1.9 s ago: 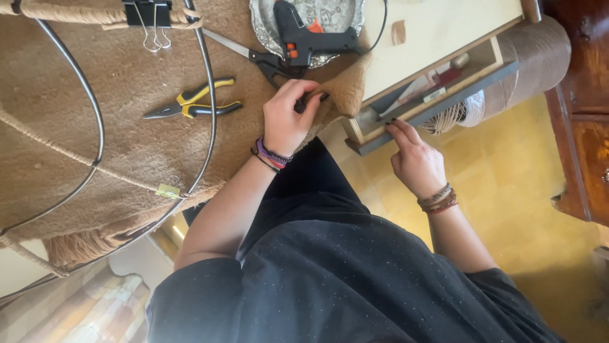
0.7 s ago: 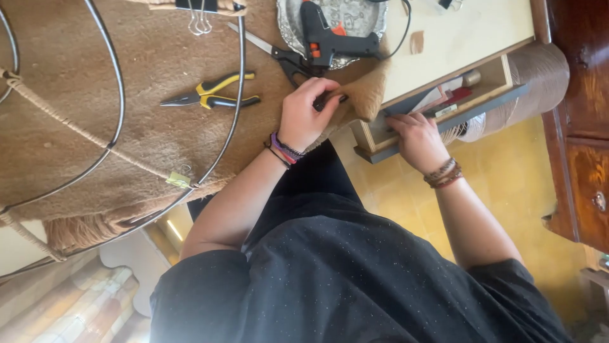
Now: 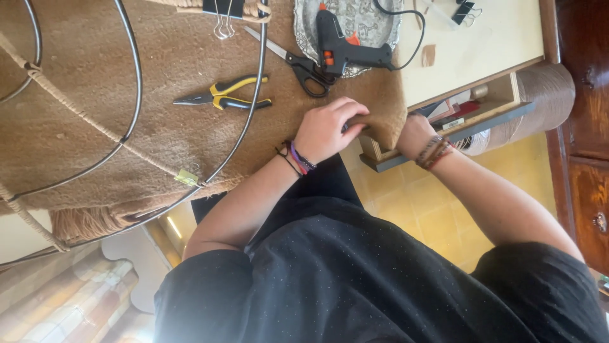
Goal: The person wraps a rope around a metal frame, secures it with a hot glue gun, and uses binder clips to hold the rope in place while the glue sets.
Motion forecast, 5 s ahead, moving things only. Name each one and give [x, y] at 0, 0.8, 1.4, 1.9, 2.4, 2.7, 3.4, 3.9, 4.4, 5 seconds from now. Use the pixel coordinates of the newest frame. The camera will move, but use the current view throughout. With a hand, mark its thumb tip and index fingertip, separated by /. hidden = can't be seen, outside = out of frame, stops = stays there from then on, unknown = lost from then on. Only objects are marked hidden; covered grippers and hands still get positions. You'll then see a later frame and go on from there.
long translucent glue stick: [440, 13] [440, 13] [440, 13] [440, 13] [440, 13] [440, 13] [440, 13] [440, 13] outside [322, 97]
wooden drawer with gray front: [449, 127] [449, 127] [471, 88] [481, 88] [470, 89] [468, 91] [461, 109] stops
black binder clip: [346, 125] [376, 110] hidden hidden [413, 105] [411, 96] [411, 85] [410, 78] stops
left hand: [362, 124]/[367, 112] [379, 122]/[391, 107] [422, 89]/[432, 52] [423, 92]/[431, 54] [412, 119]/[438, 88] [406, 109]/[425, 80] [425, 85]/[431, 83] [351, 91]/[369, 75] [309, 71]/[324, 45] [318, 79]/[338, 77]
right hand: [401, 135]/[404, 140] [449, 157]/[430, 163] [418, 130]/[418, 128] [431, 123]/[433, 104] [436, 112]/[421, 113] [450, 110]/[427, 120] [492, 120]/[504, 106] [437, 15]/[433, 4] outside [388, 139]/[386, 130]

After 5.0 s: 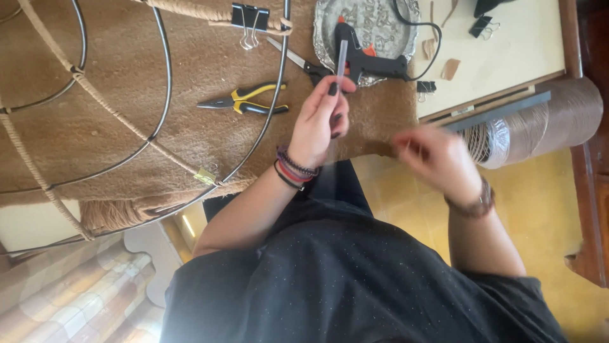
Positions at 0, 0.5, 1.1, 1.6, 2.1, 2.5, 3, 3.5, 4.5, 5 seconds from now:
black hot glue gun: [362, 61] [360, 54] [364, 79] [310, 137] [302, 156] [302, 165] [314, 146] [317, 142] [308, 146] [305, 145]
long translucent glue stick: [337, 105] [309, 159] [301, 178] [253, 230] [243, 225] [229, 258] [265, 213] [265, 212] [247, 211] [240, 211]
left hand: [335, 88]/[354, 86] [314, 128]/[328, 129] [309, 172]/[313, 168] [270, 213]/[273, 210] [263, 210]/[271, 222] [255, 210]/[277, 219] [285, 201]/[294, 203] [293, 202]/[295, 196] [275, 188]/[268, 195] [261, 181]/[266, 196]
right hand: [401, 147]/[399, 139] [378, 66]/[375, 39] [385, 93]/[384, 53] [336, 155]/[331, 117] [318, 169]/[324, 138] [318, 184]/[331, 153] [328, 173]/[338, 137] [326, 165]/[337, 129] [318, 168]/[328, 133] [314, 171]/[325, 133]

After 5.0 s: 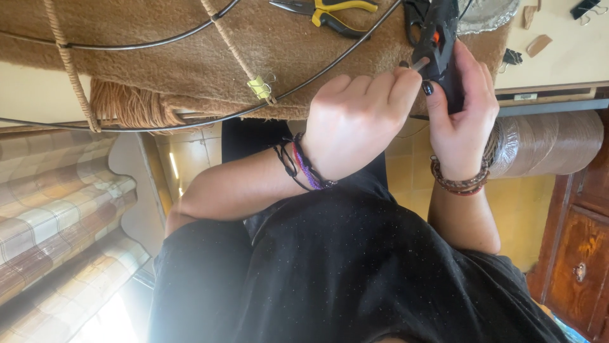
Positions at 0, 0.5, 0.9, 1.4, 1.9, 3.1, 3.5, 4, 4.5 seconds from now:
black hot glue gun: [442, 46] [443, 45] [438, 44] [459, 49] [467, 49] [431, 48] [391, 100] [381, 125] [390, 116]
long translucent glue stick: [411, 71] [402, 73] [352, 130] [346, 136] [349, 139] [267, 49] [375, 21] [459, 138] [407, 223]
left hand: [399, 65]/[392, 89] [402, 76]/[384, 93] [403, 68]/[382, 81] [398, 77]/[379, 99] [400, 74]/[390, 108] [372, 41]/[397, 32] [377, 42]/[405, 35] [380, 107]/[392, 102] [380, 132]/[375, 117]
right hand: [433, 84]/[456, 44] [430, 82]/[466, 43] [427, 82]/[458, 42] [442, 83]/[485, 48] [447, 86]/[497, 52] [434, 78]/[437, 42] [412, 114]/[413, 99] [402, 124]/[407, 104] [390, 136]/[423, 110]

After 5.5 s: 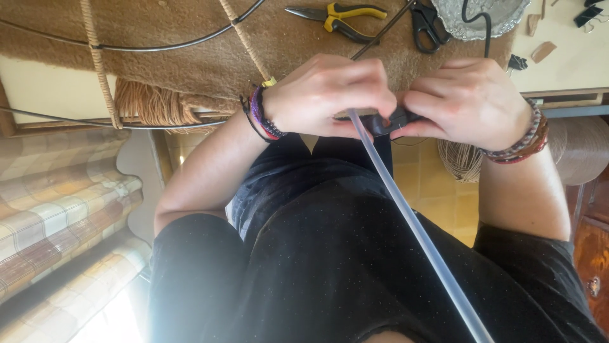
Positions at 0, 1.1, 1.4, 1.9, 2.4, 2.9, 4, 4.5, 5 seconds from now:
black hot glue gun: [392, 120] [391, 113] [406, 104] [472, 93] [473, 72] [522, 26] [381, 100] stops
long translucent glue stick: [414, 219] [419, 213] [440, 103] [441, 63] [442, 15] stops
black-handled scissors: [424, 17] [424, 17] [424, 17] [424, 17] [424, 17] [424, 17] [424, 17] [490, 11] [553, 5]
left hand: [386, 133]/[381, 115] [376, 135]/[379, 111] [350, 61]/[365, 44] [447, 16]/outside [404, 129]/[416, 108] [259, 110]/[270, 100] [375, 105]/[377, 92] [377, 109]/[379, 91] [381, 113]/[379, 96]
right hand: [391, 137]/[416, 108] [386, 132]/[416, 104] [409, 121]/[424, 93] [470, 101]/[483, 88] [471, 79]/[501, 67] [527, 66]/[541, 61] [444, 20]/[430, 12] unknown

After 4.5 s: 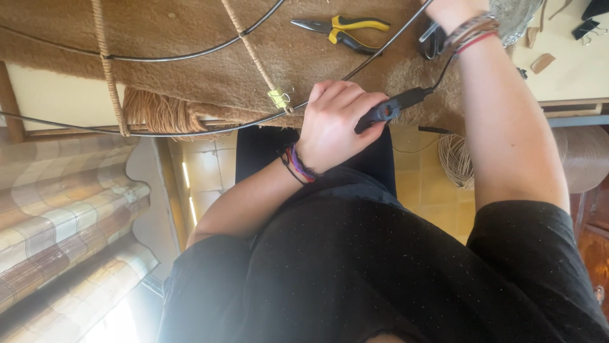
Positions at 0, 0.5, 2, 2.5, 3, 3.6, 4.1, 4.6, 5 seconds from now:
black hot glue gun: [387, 110] [389, 113] [381, 114] [393, 115] [390, 129] [384, 132] [385, 130] [394, 116] [401, 102]
black-handled scissors: [489, 21] [556, 18] hidden [545, 115] [519, 120] [494, 122] [491, 109] [481, 76] [479, 47]
left hand: [383, 117]/[386, 100] [387, 121]/[387, 104] [377, 122]/[376, 106] [385, 119]/[390, 104] [391, 130]/[397, 117] [389, 134]/[391, 115] [388, 137]/[393, 115] [390, 116]/[384, 117] [395, 100]/[383, 97]

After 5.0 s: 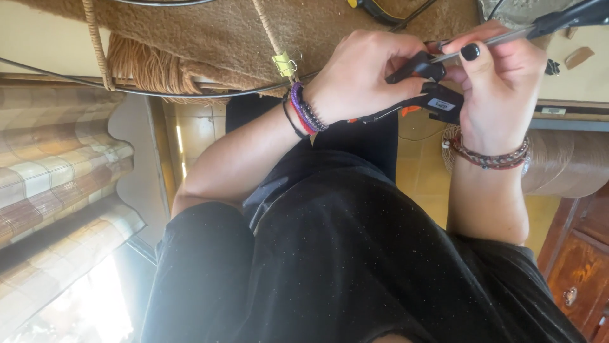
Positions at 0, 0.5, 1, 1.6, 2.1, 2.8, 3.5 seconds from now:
black hot glue gun: [423, 86] [425, 82] [428, 80] [419, 83] [408, 87] [405, 99] [427, 83]
black-handled scissors: [538, 28] [535, 22] [538, 20] [535, 28] [539, 79] [522, 113] [542, 58]
left hand: [417, 83]/[404, 78] [421, 78]/[411, 70] [423, 78]/[420, 67] [416, 86]/[415, 78] [412, 100]/[418, 79] [417, 112]/[422, 84] [433, 88]/[427, 80]
right hand: [472, 43]/[451, 46] [469, 37]/[450, 42] [469, 38]/[448, 42] [459, 50]/[441, 52] [464, 78]/[456, 74] [449, 103]/[450, 96] [463, 58]/[461, 55]

